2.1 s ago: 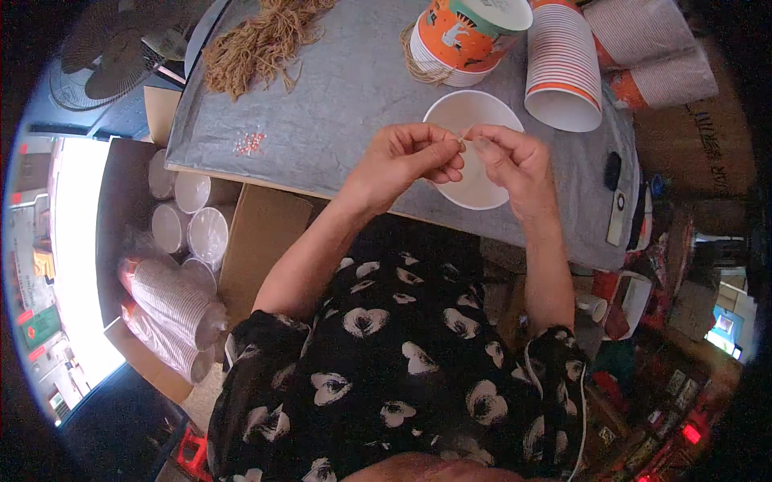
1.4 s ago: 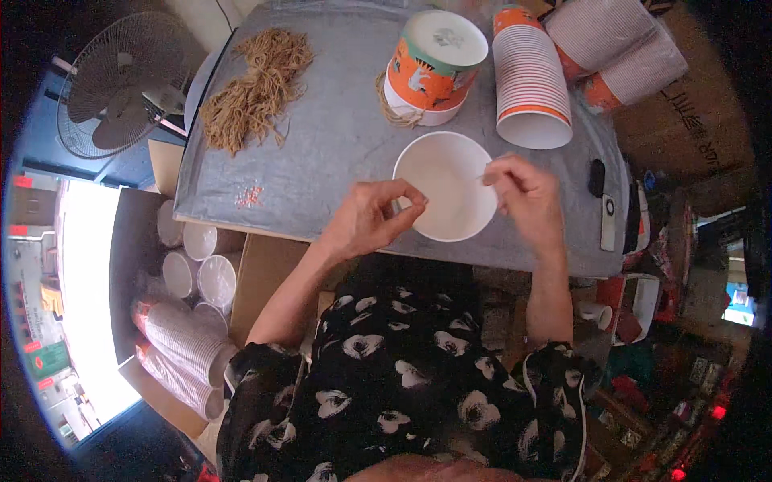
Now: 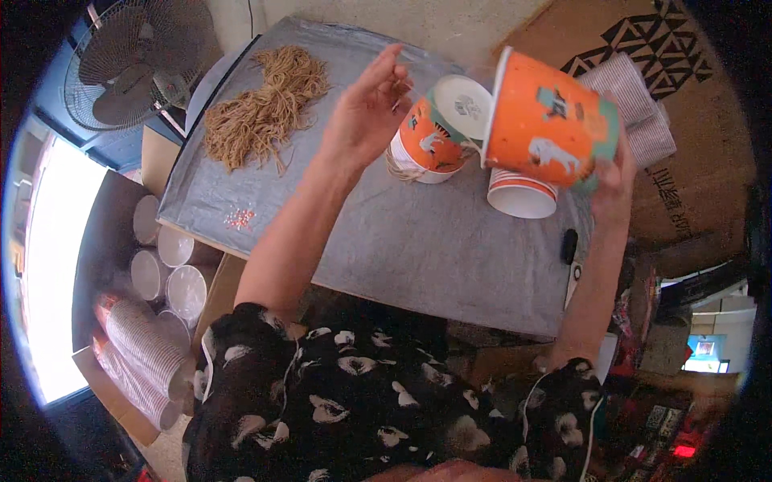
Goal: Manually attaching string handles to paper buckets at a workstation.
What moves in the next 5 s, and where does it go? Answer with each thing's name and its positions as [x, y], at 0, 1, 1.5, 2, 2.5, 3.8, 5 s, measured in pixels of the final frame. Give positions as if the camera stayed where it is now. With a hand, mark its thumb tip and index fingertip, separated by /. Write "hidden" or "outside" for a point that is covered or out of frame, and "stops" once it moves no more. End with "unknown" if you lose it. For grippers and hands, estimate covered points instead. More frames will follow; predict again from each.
orange printed paper bucket: [549, 120] [448, 127] [446, 128] [436, 128] [455, 124] [449, 140] [449, 140]
orange printed paper bucket: hidden hidden hidden hidden hidden [464, 254] [437, 260]
left hand: [381, 63]/[399, 49] [403, 119]/[407, 109] [402, 126]/[400, 113] [390, 127]/[391, 121] [376, 133]/[368, 127] [417, 238]/[417, 224] [405, 249]/[412, 244]
right hand: [599, 151]/[608, 100] [449, 113]/[463, 56] [441, 116]/[463, 65] [434, 118]/[459, 67] [442, 112]/[478, 70] [484, 284]/[500, 230] [433, 268]/[488, 226]

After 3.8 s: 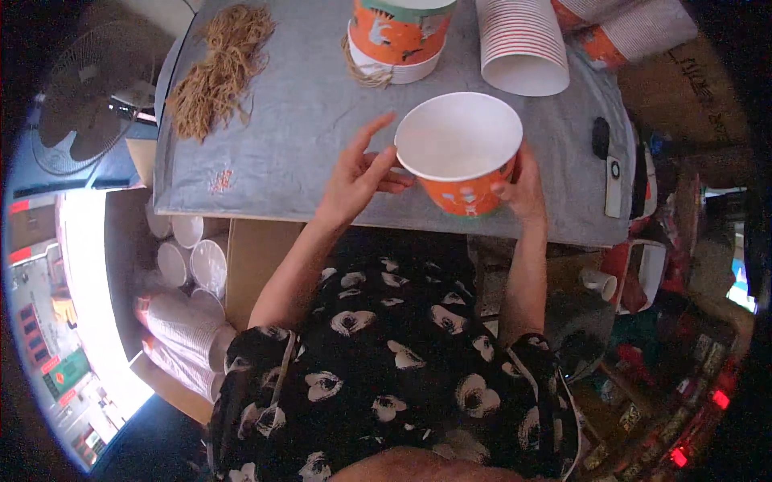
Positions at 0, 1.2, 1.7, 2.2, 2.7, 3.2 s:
orange printed paper bucket: [461, 154] [419, 166] [412, 166] [409, 165] [411, 165] [426, 168]
left hand: [391, 147]/[394, 131] [378, 163]/[388, 155] [384, 160]/[391, 150] [394, 155]/[389, 153] [385, 152]/[386, 153] [372, 174]/[383, 158]
right hand: [489, 188]/[503, 120] [420, 177]/[476, 114] [406, 183]/[455, 113] [406, 185]/[450, 113] [399, 188]/[453, 114] [422, 196]/[478, 128]

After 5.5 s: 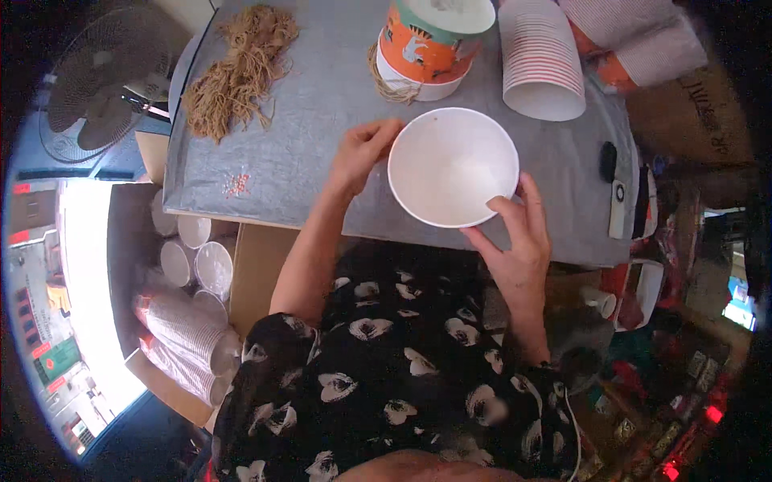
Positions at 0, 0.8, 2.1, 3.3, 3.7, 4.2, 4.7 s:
orange printed paper bucket: [454, 167] [451, 144] stops
piece of brown twine: hidden hidden [411, 220] [411, 197] [411, 200] [449, 220] [424, 224]
left hand: [405, 132]/[407, 138] [283, 109]/[275, 107] [404, 230]/[405, 225] [404, 260]/[403, 247] [403, 262]/[399, 260] [374, 206]/[382, 178] [421, 250]/[423, 243]
right hand: [474, 228]/[493, 201] [439, 228]/[446, 208] [453, 224]/[450, 227] [472, 227]/[469, 221] [478, 226]/[475, 214] [478, 230]/[474, 216] [456, 243]/[449, 228]

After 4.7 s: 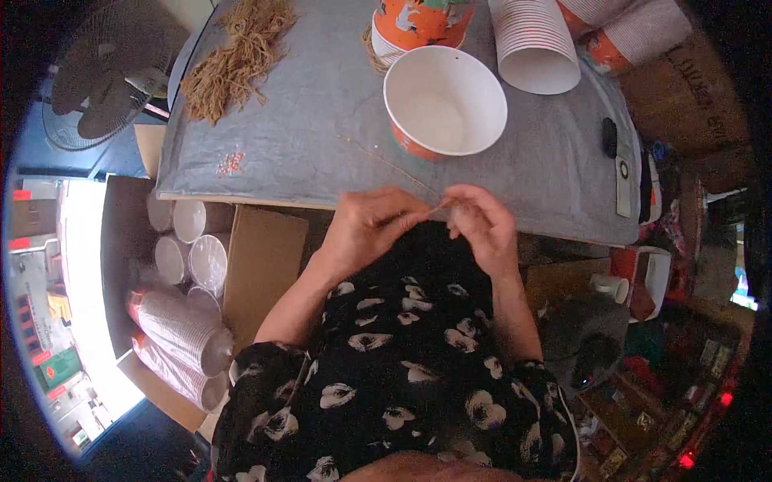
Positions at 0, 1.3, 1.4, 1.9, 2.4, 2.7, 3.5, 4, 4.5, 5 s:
orange printed paper bucket: [443, 104] [434, 121] [442, 134] [451, 150] [453, 144] [449, 132] [429, 112] stops
piece of brown twine: [422, 188] [496, 160] [474, 175] [447, 201] [443, 200] [449, 186] [455, 169] [469, 192] [483, 177] [482, 177]
left hand: [420, 215]/[421, 208] [412, 183]/[419, 175] [413, 197]/[422, 190] [411, 217]/[423, 204] [418, 210]/[434, 201] [421, 197]/[442, 190] [425, 173]/[437, 165] [458, 184]/[468, 181] [469, 167]/[468, 181] [469, 164]/[468, 177]
right hand: [459, 208]/[449, 192] [512, 159]/[509, 159] [482, 171]/[483, 176] [456, 197]/[460, 199] [455, 196]/[453, 194] [457, 193]/[450, 182] [444, 182]/[439, 178] [473, 209]/[472, 207] [496, 189]/[507, 172] [486, 193]/[498, 179]

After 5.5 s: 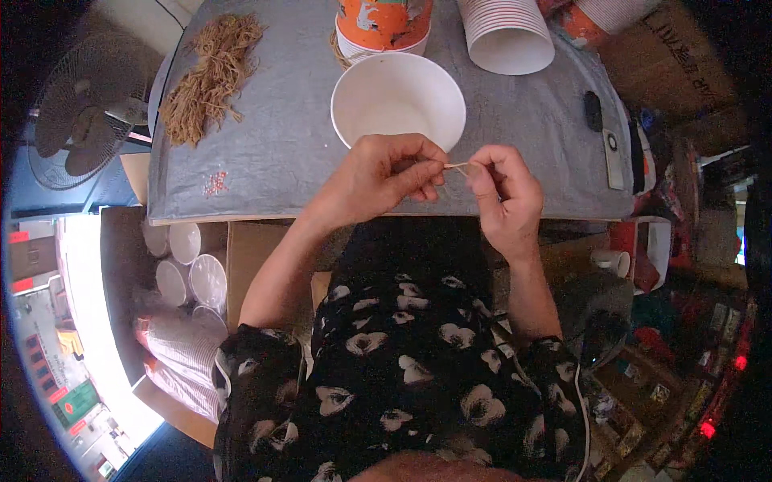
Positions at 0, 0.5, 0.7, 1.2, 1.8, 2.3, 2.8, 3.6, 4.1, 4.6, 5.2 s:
piece of brown twine: [457, 166] [442, 164] [439, 165] [435, 164] [438, 157] [437, 167] [441, 171] [434, 178] [447, 163] [456, 159] [456, 158]
left hand: [438, 167]/[443, 168] [429, 176]/[432, 166] [427, 177]/[427, 167] [422, 168]/[417, 161] [424, 168]/[423, 163] [425, 175]/[428, 167] [429, 182]/[431, 175] [428, 182]/[426, 176] [439, 167]/[448, 141] [449, 170]/[447, 171] [439, 168]/[452, 164]
right hand: [473, 166]/[473, 163] [454, 156]/[449, 160] [448, 160]/[447, 166] [452, 164]/[446, 162] [440, 180]/[444, 170] [444, 176]/[439, 177] [456, 160]/[448, 159] [442, 176]/[437, 169] [457, 162]/[450, 159] [466, 157]/[461, 152] [473, 151]/[467, 147]

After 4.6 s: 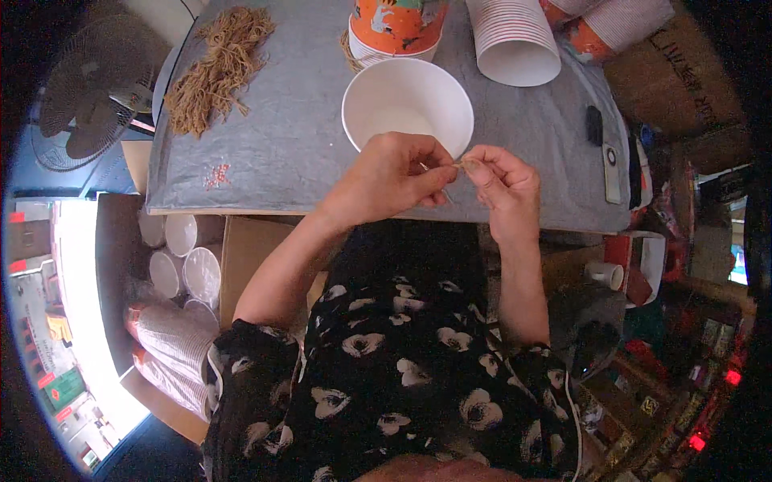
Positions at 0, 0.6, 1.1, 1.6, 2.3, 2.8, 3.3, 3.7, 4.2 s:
orange printed paper bucket: [408, 111] [408, 111] [408, 111] [422, 117] [391, 103] [391, 103] [391, 103] [391, 103] [390, 135]
piece of brown twine: [460, 164] [460, 163] [459, 172] [484, 189] [487, 169] [493, 154] [406, 179] [468, 153] [417, 88]
left hand: [452, 174]/[451, 175] [443, 172]/[456, 168] [450, 175]/[450, 170] [428, 181]/[431, 171] [449, 230]/[452, 226] [371, 201]/[368, 200] [391, 201]/[389, 198] [359, 170]/[359, 148] [380, 201]/[386, 149]
right hand: [469, 163]/[465, 157] [477, 157]/[471, 153] [465, 183]/[461, 179] [529, 202]/[515, 206] [523, 190]/[511, 178] [528, 165]/[513, 158] [413, 210]/[398, 206] [485, 158]/[481, 152] [420, 107]/[420, 107]

